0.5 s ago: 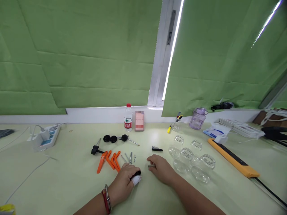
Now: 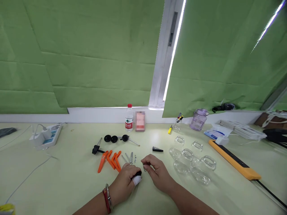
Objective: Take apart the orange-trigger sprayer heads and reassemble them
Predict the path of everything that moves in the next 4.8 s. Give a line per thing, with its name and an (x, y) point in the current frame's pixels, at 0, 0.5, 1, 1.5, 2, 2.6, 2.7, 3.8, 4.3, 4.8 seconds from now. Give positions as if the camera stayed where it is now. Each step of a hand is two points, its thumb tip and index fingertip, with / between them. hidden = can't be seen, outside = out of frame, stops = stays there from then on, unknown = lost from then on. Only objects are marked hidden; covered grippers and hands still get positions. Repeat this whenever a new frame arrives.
black plastic nozzle piece: (138, 174) (138, 173) (138, 172) (141, 174) (136, 181) (137, 184) stops
black plastic nozzle piece: (158, 150) (158, 150) (158, 150) (158, 150) (158, 150) (155, 151) (153, 154) (136, 176) stops
small metal spring: (156, 148) (156, 148) (156, 148) (156, 148) (156, 148) (156, 148) (156, 148) (155, 147) (146, 155) (146, 160)
left hand: (140, 176)/(142, 178) (141, 175)/(144, 177) (141, 175)/(143, 177) (140, 183)/(140, 164) (140, 194)/(143, 167) (138, 193)/(141, 169) (138, 193)/(141, 171) (140, 176)/(141, 180) stops
right hand: (146, 165)/(141, 164) (143, 171)/(137, 172) (141, 175)/(137, 174) (140, 170)/(141, 169) (139, 170)/(140, 169) (158, 155)/(153, 153) (156, 158)/(152, 155) (157, 148)/(152, 148) (149, 156)/(143, 154) (150, 162)/(145, 160)

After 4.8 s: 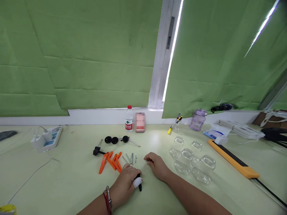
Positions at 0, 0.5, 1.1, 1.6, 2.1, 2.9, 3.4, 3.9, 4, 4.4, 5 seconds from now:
small metal spring: (147, 161) hidden hidden hidden (154, 165) hidden hidden hidden hidden hidden (150, 163)
right hand: (150, 162)/(145, 161) (154, 165)/(151, 165) (154, 165)/(151, 165) (154, 164)/(151, 164) (155, 160)/(152, 158) (154, 167)/(152, 170) (149, 166)/(146, 168) (144, 172)/(141, 175) (145, 172)/(141, 175) (144, 172)/(141, 175) (150, 164)/(147, 163)

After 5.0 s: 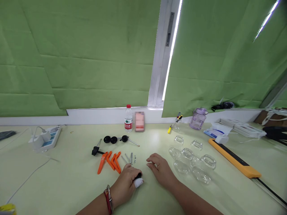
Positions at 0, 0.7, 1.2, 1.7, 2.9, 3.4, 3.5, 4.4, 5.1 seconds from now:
black plastic nozzle piece: hidden hidden hidden hidden (133, 179) (132, 188) hidden hidden hidden
black plastic nozzle piece: (139, 176) (139, 176) (139, 175) (140, 175) (141, 178) (144, 180) (143, 180) (143, 181) hidden
left hand: (142, 178)/(140, 184) (141, 179)/(139, 184) (142, 178)/(140, 184) (142, 177)/(142, 184) (134, 190)/(136, 160) (141, 202)/(144, 172) (142, 196)/(144, 170) (149, 188)/(146, 172) (129, 164)/(131, 158)
right hand: (149, 164)/(146, 164) (148, 169)/(143, 164) (144, 176)/(137, 173) (144, 176)/(140, 175) (143, 171)/(143, 172) (142, 170)/(143, 171) (143, 170)/(143, 171) (144, 175)/(144, 173) (133, 189)/(128, 173)

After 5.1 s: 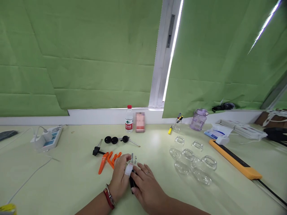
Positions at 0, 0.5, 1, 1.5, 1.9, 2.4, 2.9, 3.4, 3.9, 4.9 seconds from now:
bunch of black plastic nozzle pieces: (132, 182) (137, 178) (151, 159) (151, 157) (151, 155) (150, 152) stops
black sprayer head with metal tube: (96, 151) (96, 151) (96, 151) (96, 151) (96, 151) (96, 151) (96, 150) (97, 150) (92, 145) (90, 147)
left hand: (130, 164)/(132, 158) (131, 164)/(134, 160) (133, 166)/(135, 161) (133, 167)/(136, 161) (134, 167)/(136, 162) (132, 165)/(135, 159) (98, 147)/(94, 143) (98, 151)/(98, 145) (99, 145)/(93, 139) (94, 144)/(90, 140)
right hand: (134, 189)/(129, 173) (133, 208)/(129, 176) (146, 172)/(144, 155) unknown

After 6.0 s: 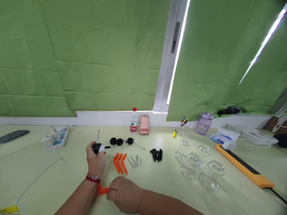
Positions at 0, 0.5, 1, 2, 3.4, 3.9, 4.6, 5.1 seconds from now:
black sprayer head with metal tube: (97, 148) (125, 165) (135, 181) (136, 177) (138, 175) (139, 175) (140, 178) (142, 181)
orange trigger lever: (103, 190) (153, 176) (156, 166) (157, 164) (153, 171) (151, 172) (150, 173) (148, 177)
left hand: (102, 145)/(96, 141) (133, 170)/(130, 165) (140, 194)/(140, 178) (143, 182)/(142, 173) (141, 176)/(143, 170) (141, 177)/(144, 170) (142, 180)/(145, 172) (146, 184)/(148, 178)
right hand: (113, 199)/(109, 198) (158, 180)/(152, 175) (160, 171)/(155, 164) (160, 170)/(156, 163) (158, 179)/(155, 171) (157, 182)/(155, 172) (156, 185)/(154, 175) (155, 189)/(152, 179)

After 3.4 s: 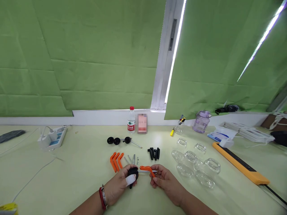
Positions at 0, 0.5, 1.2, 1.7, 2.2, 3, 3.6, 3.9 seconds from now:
black sprayer head with metal tube: (133, 174) (134, 175) (135, 177) (137, 180) (139, 184) (128, 170) (118, 160) (119, 161)
orange trigger lever: (149, 170) (148, 171) (147, 172) (145, 176) (144, 177) (135, 165) (125, 155) (126, 156)
left hand: (137, 175)/(139, 169) (137, 176)/(140, 169) (138, 179)/(141, 171) (141, 183)/(144, 177) (142, 187)/(146, 177) (127, 159)/(132, 160) (117, 153)/(121, 152) (119, 154)/(124, 153)
right hand: (153, 177)/(151, 170) (153, 180)/(152, 171) (152, 183)/(150, 174) (151, 188)/(148, 178) (150, 189)/(147, 180) (144, 190)/(141, 178) (128, 183)/(124, 171) (129, 187)/(125, 173)

